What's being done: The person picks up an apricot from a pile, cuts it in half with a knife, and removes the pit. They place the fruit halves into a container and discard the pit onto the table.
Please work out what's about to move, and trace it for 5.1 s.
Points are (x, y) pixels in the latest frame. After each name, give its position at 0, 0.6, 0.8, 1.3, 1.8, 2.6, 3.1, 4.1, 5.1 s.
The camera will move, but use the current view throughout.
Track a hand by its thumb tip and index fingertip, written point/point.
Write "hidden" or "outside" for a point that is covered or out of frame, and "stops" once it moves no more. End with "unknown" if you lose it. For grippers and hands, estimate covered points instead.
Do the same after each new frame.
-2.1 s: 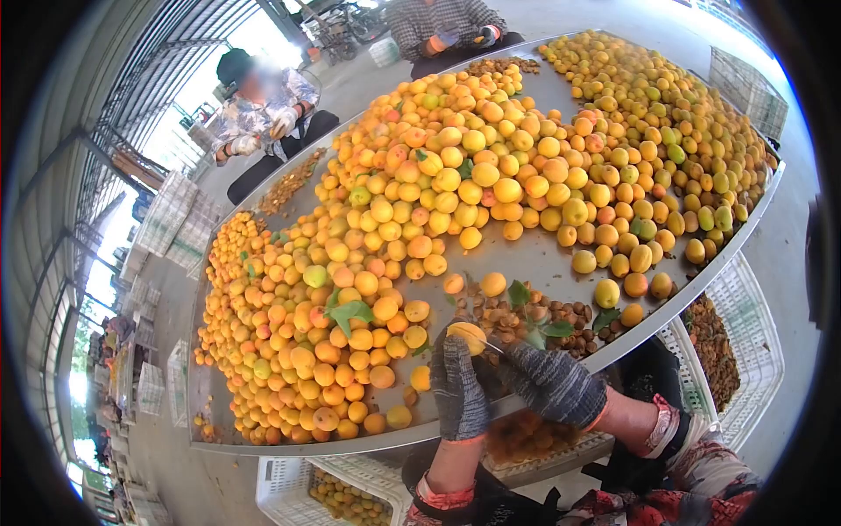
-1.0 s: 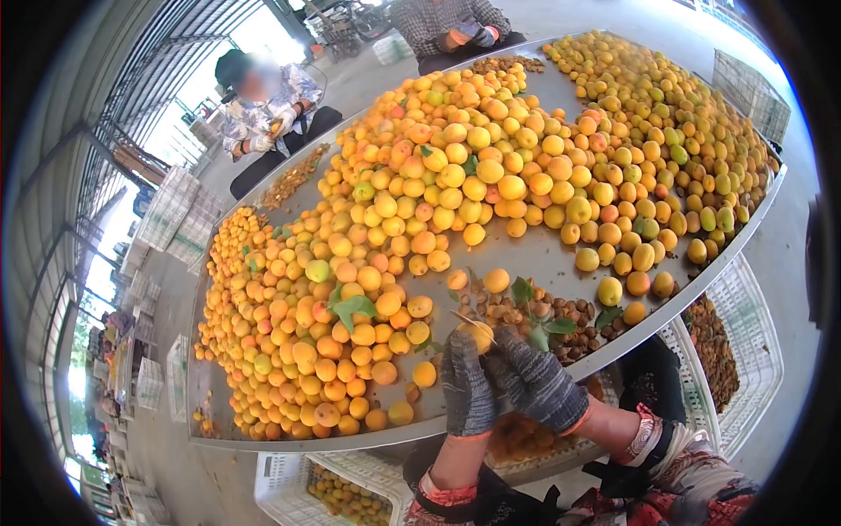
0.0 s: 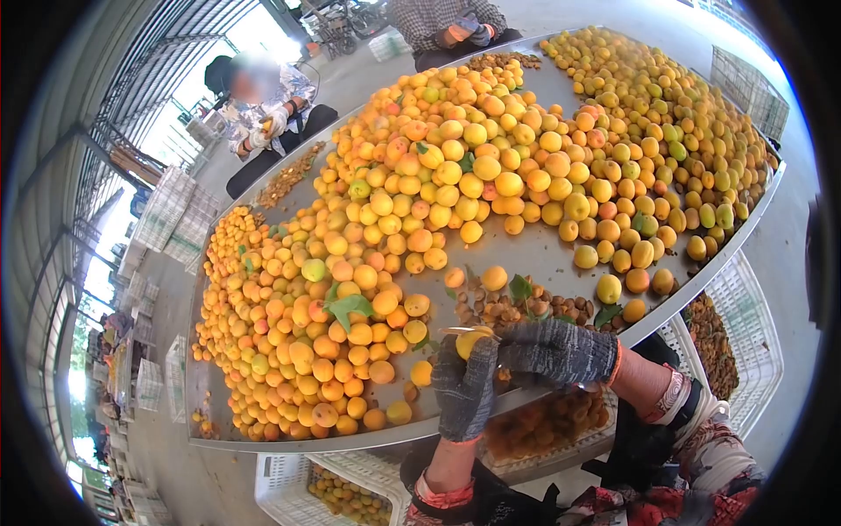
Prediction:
small curved knife: (473, 330) (464, 332) (467, 334) (492, 338) (476, 321) (477, 345) (477, 321) (486, 321) (581, 303)
yellow-orange apricot: (473, 345) (466, 342) (472, 343) (483, 336) (474, 331) (475, 344) (476, 328) (484, 329) (438, 330)
left hand: (485, 342)/(477, 336) (478, 338)/(473, 332) (483, 341)/(478, 334) (485, 342)/(481, 332) (473, 337)/(477, 336) (477, 345)/(473, 342) (472, 339)/(474, 322) (481, 340)/(482, 322) (435, 336)/(442, 324)
right hand: (522, 376)/(496, 356) (503, 371)/(491, 349) (514, 373)/(496, 349) (518, 377)/(498, 359) (514, 369)/(493, 347) (516, 381)/(492, 356) (504, 375)/(489, 344) (527, 368)/(507, 352) (591, 327)/(576, 316)

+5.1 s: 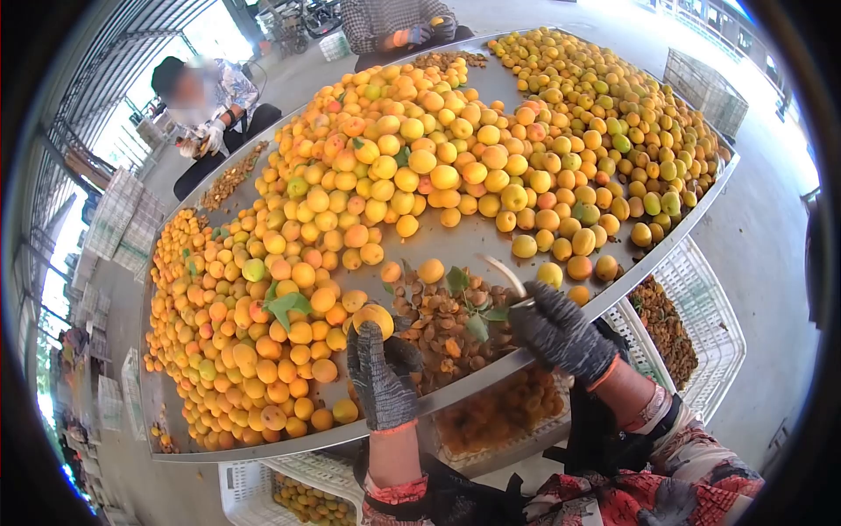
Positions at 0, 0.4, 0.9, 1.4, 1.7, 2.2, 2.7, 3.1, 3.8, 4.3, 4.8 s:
small curved knife: (518, 289) (529, 282) (440, 335) (429, 333) (429, 327) (421, 322) (406, 339) (429, 358) (420, 341) (417, 341) (424, 329)
yellow-orange apricot: (372, 322) (386, 323) (404, 326) (413, 338) (419, 339) (419, 335) (411, 347) (422, 354) (405, 345) (411, 344) (419, 335)
left hand: (368, 328)/(377, 316) (368, 329)/(388, 311) (389, 338)/(407, 318) (407, 344)/(405, 323) (411, 344)/(406, 323) (401, 341)/(416, 327) (412, 342)/(410, 334) (431, 358)/(426, 330) (406, 355)/(398, 326) (417, 347)/(413, 329) (419, 338)/(414, 324)
right hand: (530, 313)/(515, 303) (537, 302)/(527, 292) (467, 382)/(458, 351) (464, 384)/(446, 356) (455, 376)/(441, 351) (441, 370)/(433, 337) (465, 381)/(431, 358) (482, 385)/(447, 366) (459, 390)/(439, 361) (440, 379)/(431, 353) (457, 376)/(439, 355)

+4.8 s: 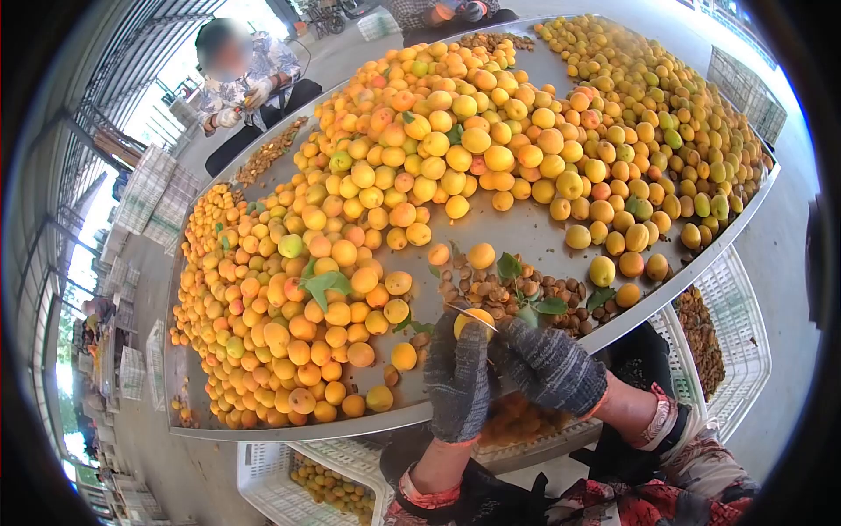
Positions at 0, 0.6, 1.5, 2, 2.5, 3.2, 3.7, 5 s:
small curved knife: (478, 320) (451, 328) (463, 328) (462, 341) (474, 347) (478, 337) (475, 333) (467, 318)
yellow-orange apricot: (473, 326) (457, 337) (451, 326) (451, 336) (471, 342) (478, 333) (478, 335) (467, 323)
left hand: (474, 329)/(467, 313) (465, 336)/(461, 324) (430, 331)/(443, 315) (456, 336)/(449, 317) (472, 348)/(462, 313) (488, 341)/(469, 310) (485, 342)/(474, 321) (478, 328)/(474, 316)
right hand: (510, 373)/(493, 348) (495, 374)/(474, 349) (484, 366)/(473, 338) (495, 384)/(470, 353) (507, 384)/(484, 352) (511, 379)/(493, 351) (512, 375)/(494, 354) (501, 370)/(485, 347)

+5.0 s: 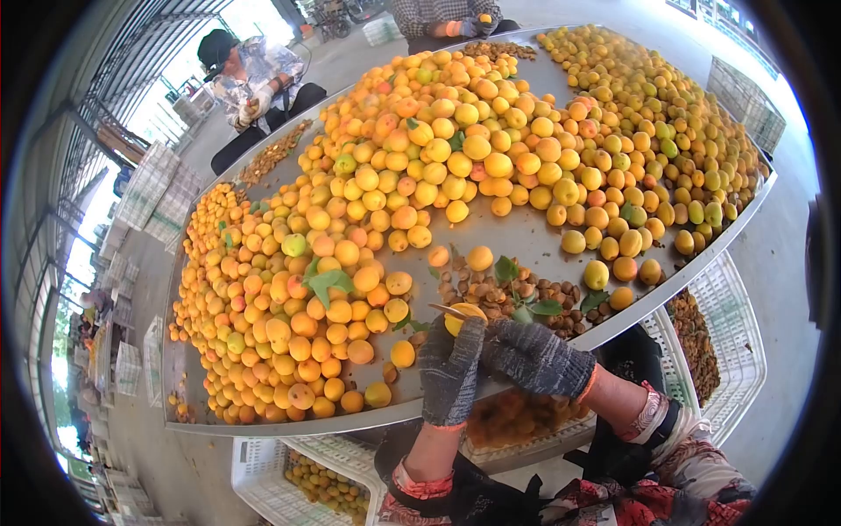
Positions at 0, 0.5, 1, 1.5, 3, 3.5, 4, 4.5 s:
small curved knife: (465, 314) (465, 318) (463, 316) (479, 329) (533, 276) (546, 358) (579, 241) (509, 273)
yellow-orange apricot: (465, 320) (472, 323) (469, 322) (450, 314) (469, 340) (461, 335) (470, 336) (469, 320)
left hand: (475, 325)/(472, 313) (482, 332)/(474, 325) (482, 330)/(474, 323) (453, 320)/(452, 313) (464, 339)/(471, 309) (422, 316)/(463, 305) (440, 317)/(466, 312) (440, 313)/(463, 297)
right hand: (497, 365)/(482, 342) (509, 374)/(492, 361) (507, 376)/(484, 358) (497, 376)/(486, 357) (521, 298)/(507, 282) (543, 386)/(527, 369) (547, 264)/(542, 232) (495, 299)/(490, 279)

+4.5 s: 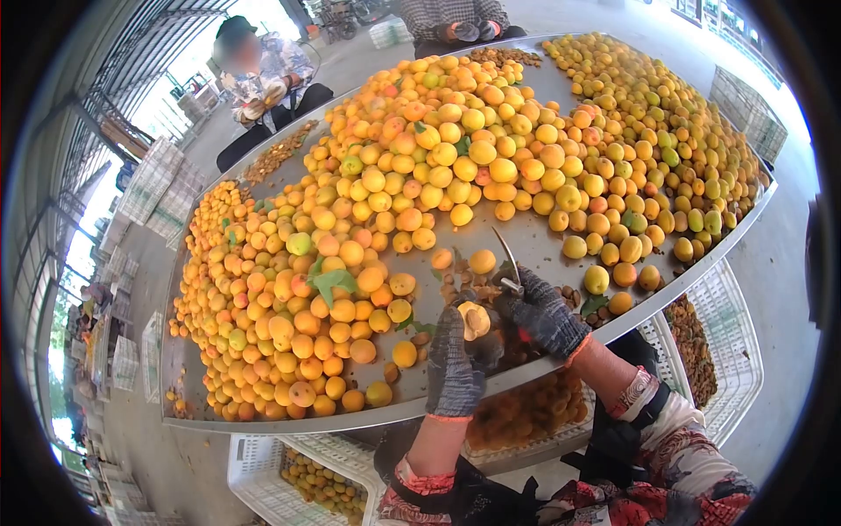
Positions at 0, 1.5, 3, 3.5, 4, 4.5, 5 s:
small curved knife: (513, 276) (505, 246) (505, 252) (518, 262) (457, 338) (462, 334) (520, 297)
yellow-orange apricot: (473, 321) (487, 340) (473, 332) (465, 327) (467, 324) (470, 321) (473, 318)
left hand: (445, 313)/(467, 298) (465, 317)/(481, 317) (453, 310)/(465, 304) (451, 312)/(460, 307) (433, 306)/(468, 300) (438, 309)/(482, 301) (443, 317)/(456, 311)
right hand: (498, 301)/(494, 281) (489, 268)/(470, 255) (465, 280)/(463, 266) (476, 286)/(476, 264) (473, 355)/(460, 322) (472, 357)/(468, 330) (496, 306)/(497, 282)

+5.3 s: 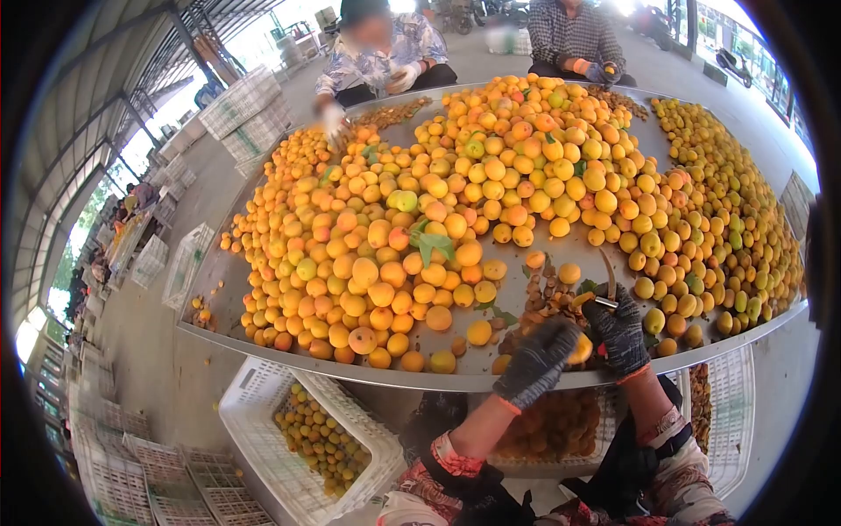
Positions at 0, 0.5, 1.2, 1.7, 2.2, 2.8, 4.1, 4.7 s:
small curved knife: (608, 296) (588, 301) (592, 290) (553, 290) (542, 289) (545, 295) (531, 304) (568, 289)
orange apricot: (480, 333) (480, 333) (496, 278) (512, 289) (521, 294) (525, 308) (521, 305) (543, 320)
left hand: (573, 339)/(575, 330) (547, 346)/(546, 318) (490, 283)/(494, 262) (516, 304)/(509, 284) (515, 296)/(520, 284) (529, 308)/(528, 302) (524, 301)/(523, 299) (538, 333)/(546, 301)
right hand: (589, 306)/(594, 296) (574, 318)/(575, 311) (584, 319)/(588, 290) (553, 330)/(553, 308) (545, 330)/(547, 303) (562, 336)/(555, 311) (533, 346)/(530, 325) (557, 331)/(557, 290)

